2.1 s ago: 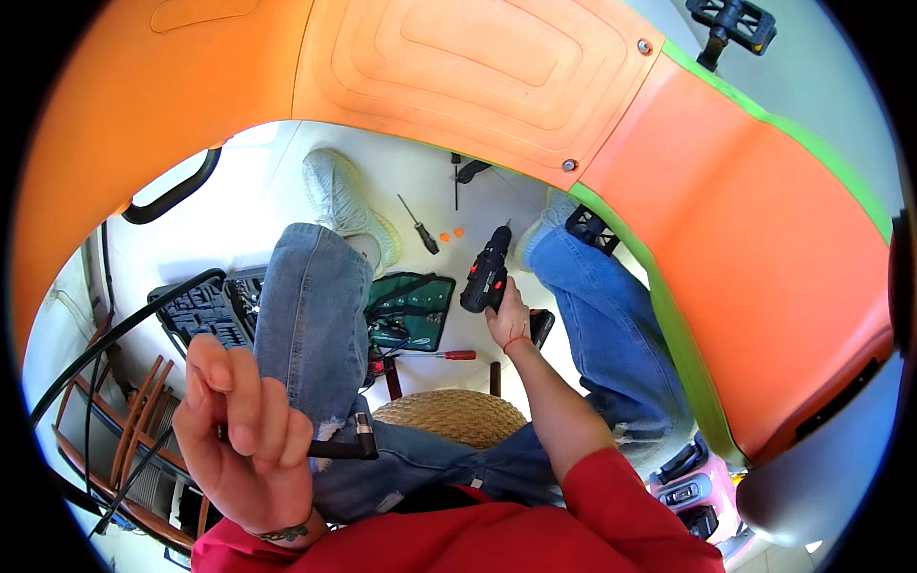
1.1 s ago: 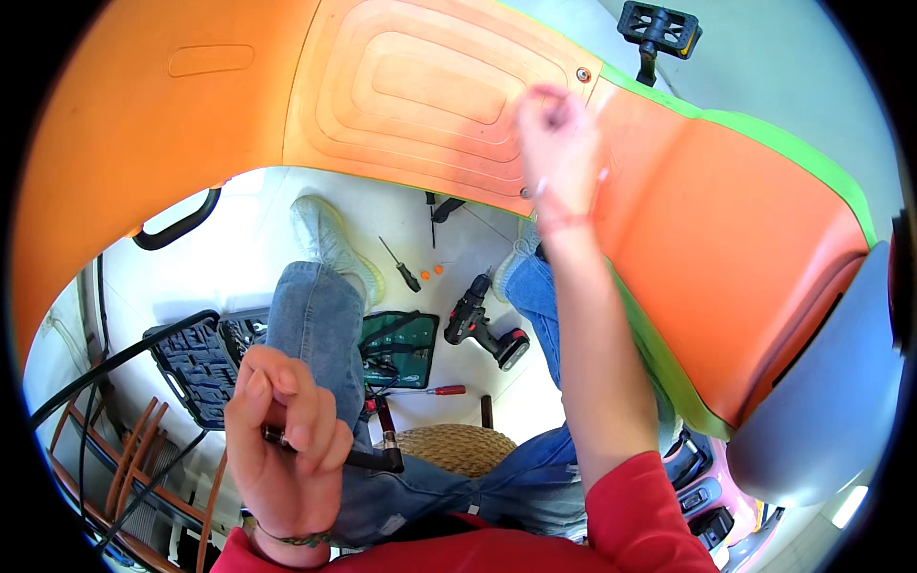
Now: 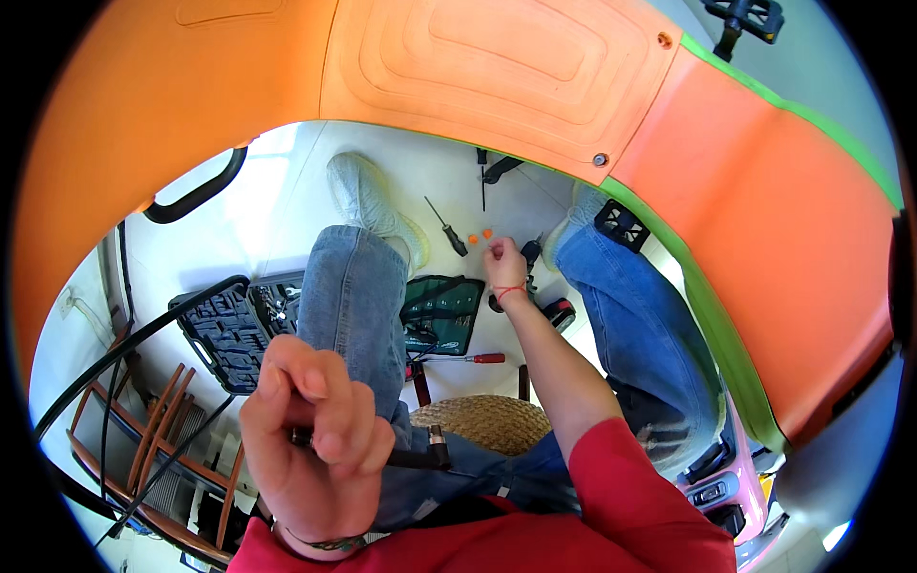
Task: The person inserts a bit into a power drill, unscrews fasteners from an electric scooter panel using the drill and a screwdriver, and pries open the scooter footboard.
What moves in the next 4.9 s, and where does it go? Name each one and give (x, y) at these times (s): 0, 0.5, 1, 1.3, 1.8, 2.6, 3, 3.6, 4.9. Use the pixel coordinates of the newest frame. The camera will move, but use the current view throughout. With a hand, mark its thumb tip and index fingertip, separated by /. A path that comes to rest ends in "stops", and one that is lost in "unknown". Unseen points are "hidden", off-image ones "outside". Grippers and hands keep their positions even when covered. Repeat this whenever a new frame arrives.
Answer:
L-shaped socket wrench: (404, 458) (451, 432) (459, 456) (454, 456) (439, 458) (431, 475) (421, 485) (407, 494) (428, 428)
silver bolt: (528, 182) (469, 251) stops
silver bolt: (600, 159) (600, 159) (600, 159) (594, 163) (596, 162) (589, 163) (593, 163) (590, 153) (475, 259)
left hand: (258, 357)/(303, 387) (323, 343)/(363, 363) (340, 351)/(385, 362) (338, 352)/(378, 368) (317, 353)/(356, 374) (305, 373)/(345, 392) (284, 383)/(321, 405) (269, 391)/(304, 414) (288, 340)/(323, 364)
right hand: (488, 248)/(493, 242) (505, 242)/(511, 233) (589, 166)/(587, 164) (573, 170)/(571, 165) (591, 159)/(603, 166) (588, 162)/(595, 160) (592, 164)/(599, 159) (593, 151)/(598, 153) (479, 263)/(478, 263)

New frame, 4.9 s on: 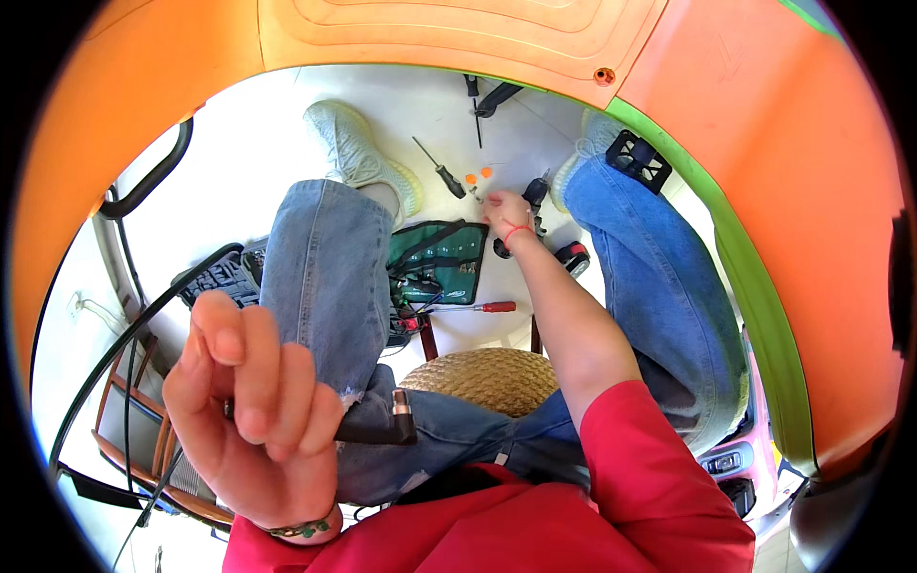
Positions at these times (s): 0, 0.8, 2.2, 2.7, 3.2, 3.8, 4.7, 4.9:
L-shaped socket wrench: (358, 428) (264, 457) (345, 491) (351, 493) (357, 494) (361, 491) (350, 486) (357, 474)
long black and grey screwdriver: (473, 92) (473, 92) (629, 156) (624, 139) (577, 155) (553, 205) (594, 140) (563, 148)
left hand: (189, 325)/(220, 353) outside/(184, 517) (171, 379)/(205, 378) unknown
right hand: (486, 204)/(485, 204) (470, 144)/(471, 139) (642, 162)/(645, 199) (627, 138)/(617, 170) (556, 153)/(569, 156) (539, 220)/(548, 202) (582, 140)/(591, 146) (547, 142)/(560, 146)

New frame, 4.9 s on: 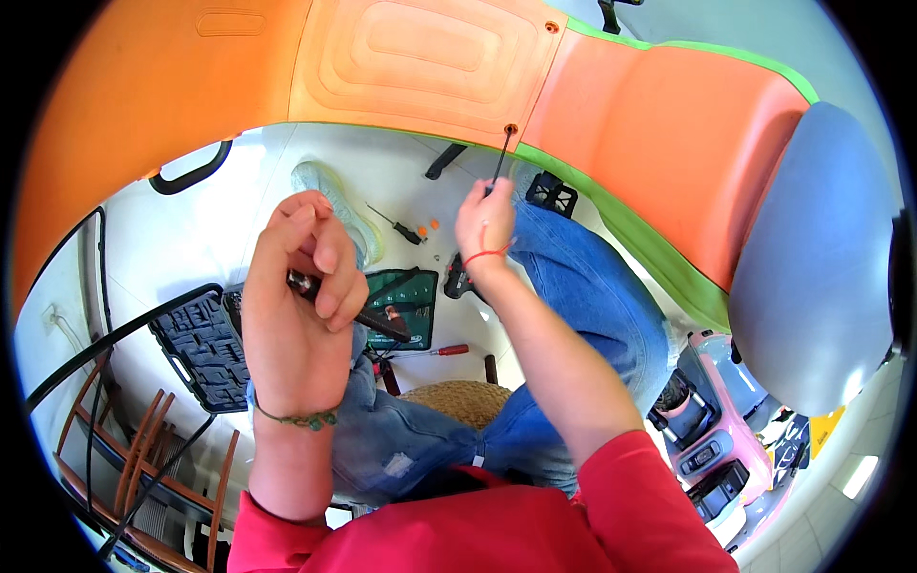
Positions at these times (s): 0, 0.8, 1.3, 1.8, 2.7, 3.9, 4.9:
L-shaped socket wrench: (370, 321) (390, 311) (377, 311) (383, 312) (396, 295) (450, 401) (384, 363)
long black and grey screwdriver: (491, 185) (536, 175) (530, 166) (518, 181) (534, 212) (542, 184) (351, 162)
left hand: (299, 207)/(327, 200) (327, 199)/(353, 200) (320, 195)/(347, 195) (320, 195)/(348, 191) (347, 188)/(367, 191) (523, 351)/(514, 346) (394, 326)/(396, 322)
right hand: (480, 183)/(490, 186) (534, 181)/(538, 179) (523, 171)/(537, 179) (510, 179)/(519, 189) (530, 220)/(531, 206) (551, 188)/(537, 190) (336, 147)/(337, 155)

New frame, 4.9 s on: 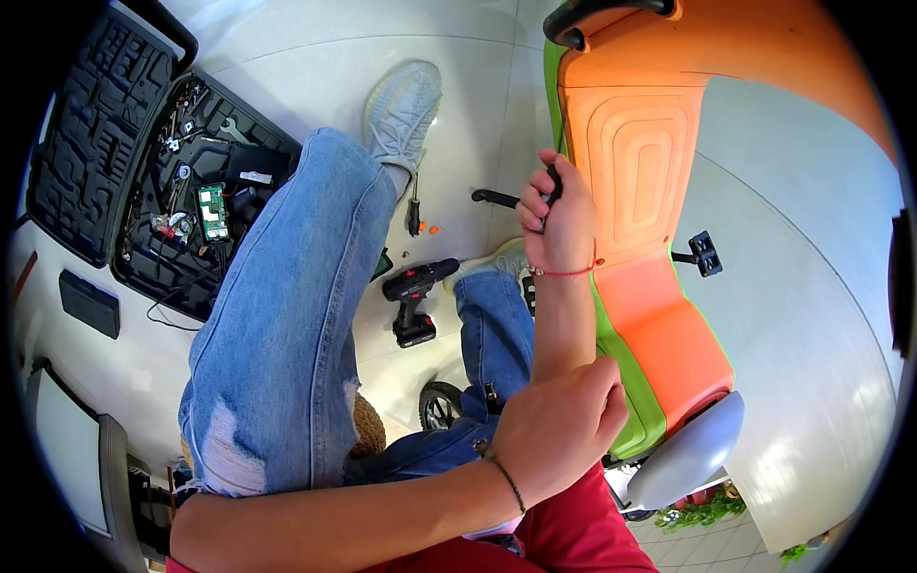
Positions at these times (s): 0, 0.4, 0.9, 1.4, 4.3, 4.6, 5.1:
L-shaped socket wrench: (491, 397) (480, 412) (459, 437) hidden hidden hidden hidden
long black and grey screwdriver: (553, 179) (533, 160) (531, 126) (551, 143) hidden (744, 269) (714, 246)
left hand: (617, 396)/(606, 390) (605, 398)/(598, 392) (614, 399)/(620, 387) (590, 413)/(598, 398) (566, 392)/(556, 386) (569, 377)/(566, 367) (577, 369)/(577, 355)
right hand: (564, 158)/(544, 154) (541, 143)/(525, 139) (532, 118)/(523, 116) (554, 154)/(544, 157) unknown

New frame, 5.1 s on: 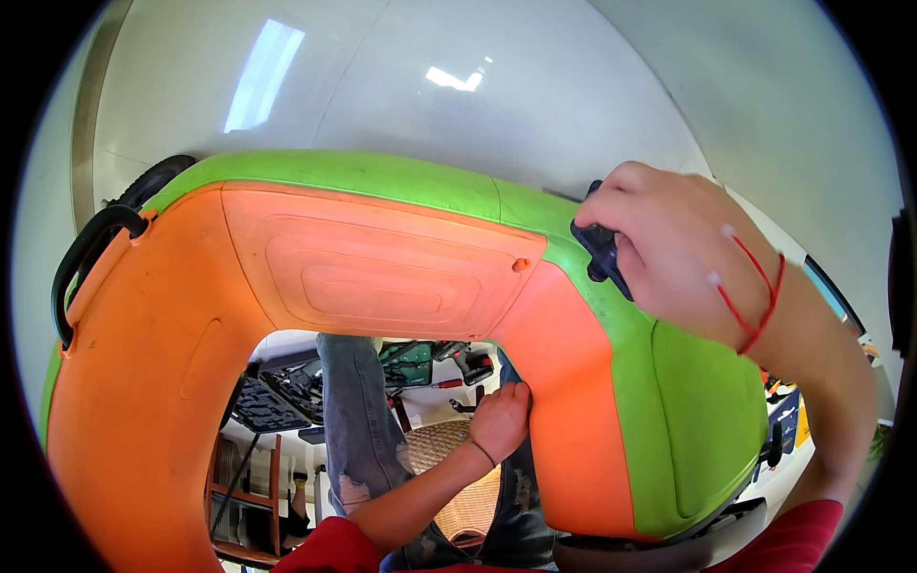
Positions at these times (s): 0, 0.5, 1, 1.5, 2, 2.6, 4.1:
long black and grey screwdriver: (595, 215) (601, 210) (628, 163) (645, 259) (608, 243) (611, 238) (570, 213)
black scooter pedal: (599, 229) (622, 199) (636, 182) stops
left hand: (528, 411)/(523, 399) (534, 397)/(528, 383) (534, 396)/(527, 381) (530, 400)/(526, 391) (525, 405)/(522, 392) (527, 407)/(523, 394) (534, 410)/(531, 399)
right hand: (644, 252)/(623, 239) (628, 255)/(626, 238) (647, 186)/(639, 175) (648, 269)/(633, 254) (648, 265)/(633, 253) (647, 248)/(639, 237) (559, 186)/(562, 188)

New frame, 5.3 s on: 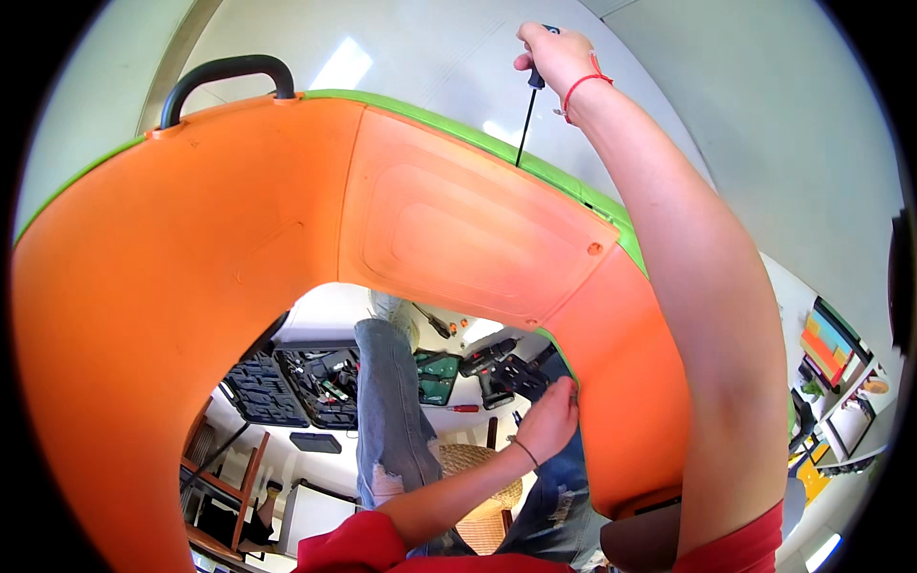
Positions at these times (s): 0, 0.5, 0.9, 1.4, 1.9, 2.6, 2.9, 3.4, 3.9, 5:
long black and grey screwdriver: (537, 77) (473, 57) (439, 69) (443, 80) (430, 100) (410, 93) (343, 136) (447, 54) (358, 263) (539, 398)
orange scooter footboard panel: (466, 222) (466, 222) (466, 222) (427, 231) (433, 235) (428, 240) (487, 271) (468, 227) stops
left hand: (571, 403)/(570, 391) (580, 404)/(575, 392) (589, 396)/(582, 388) (589, 407)/(585, 397) (599, 402)/(596, 385) (603, 408)/(603, 393) (598, 411)/(598, 390) (589, 429)/(589, 418) (539, 463)/(539, 444) (523, 486)/(515, 479)
right hand: (523, 30)/(527, 49) (456, 20)/(461, 36) (424, 42)/(434, 52) (435, 57)/(438, 68) (421, 61)/(424, 72) (381, 75)/(385, 96) (334, 99)/(346, 123) outside (330, 251)/(346, 263) (536, 403)/(544, 395)

